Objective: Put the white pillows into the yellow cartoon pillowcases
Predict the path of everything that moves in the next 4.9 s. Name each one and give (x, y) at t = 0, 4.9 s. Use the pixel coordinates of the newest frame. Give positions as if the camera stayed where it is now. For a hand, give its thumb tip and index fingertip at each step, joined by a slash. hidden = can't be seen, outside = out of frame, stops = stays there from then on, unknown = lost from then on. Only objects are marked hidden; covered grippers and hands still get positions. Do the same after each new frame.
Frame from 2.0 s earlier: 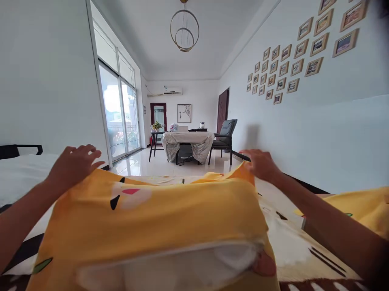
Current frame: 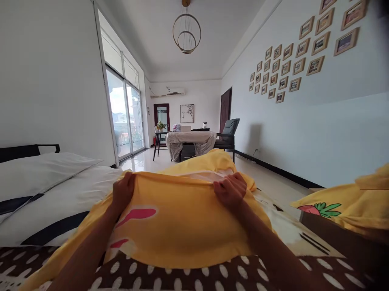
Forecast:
pillow in yellow cartoon pillowcase: (176, 214) (176, 168)
right hand: (212, 183)/(220, 190) (218, 179)/(217, 182)

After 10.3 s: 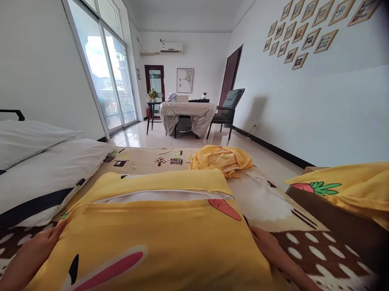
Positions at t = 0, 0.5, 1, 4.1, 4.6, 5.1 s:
pillow in yellow cartoon pillowcase: (158, 234) (161, 232) (165, 228) (161, 199) stops

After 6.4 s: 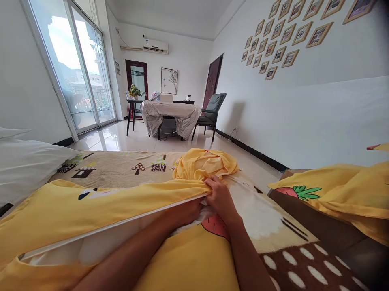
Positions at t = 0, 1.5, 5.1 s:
pillow in yellow cartoon pillowcase: (131, 233) (134, 232) outside
left hand: (204, 204)/(212, 193) (211, 211)/(220, 203) outside/(232, 282)

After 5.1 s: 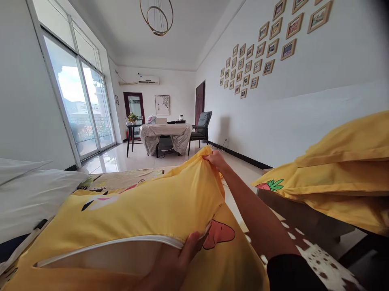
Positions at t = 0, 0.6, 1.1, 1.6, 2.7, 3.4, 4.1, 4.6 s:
pillow in yellow cartoon pillowcase: (143, 222) (96, 229) (106, 226) (119, 221) (131, 215) (162, 209) (174, 206) (166, 213)

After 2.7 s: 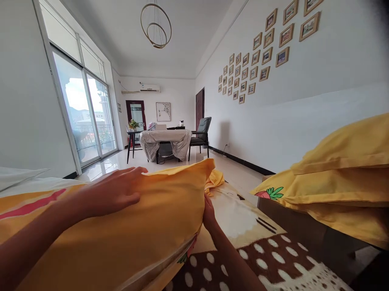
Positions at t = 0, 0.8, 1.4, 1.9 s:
pillow in yellow cartoon pillowcase: (115, 226) (144, 221) (155, 218) (145, 226)
right hand: (200, 192)/(194, 188) (205, 194)/(203, 197) (202, 201)/(195, 198) (204, 203)/(211, 219)

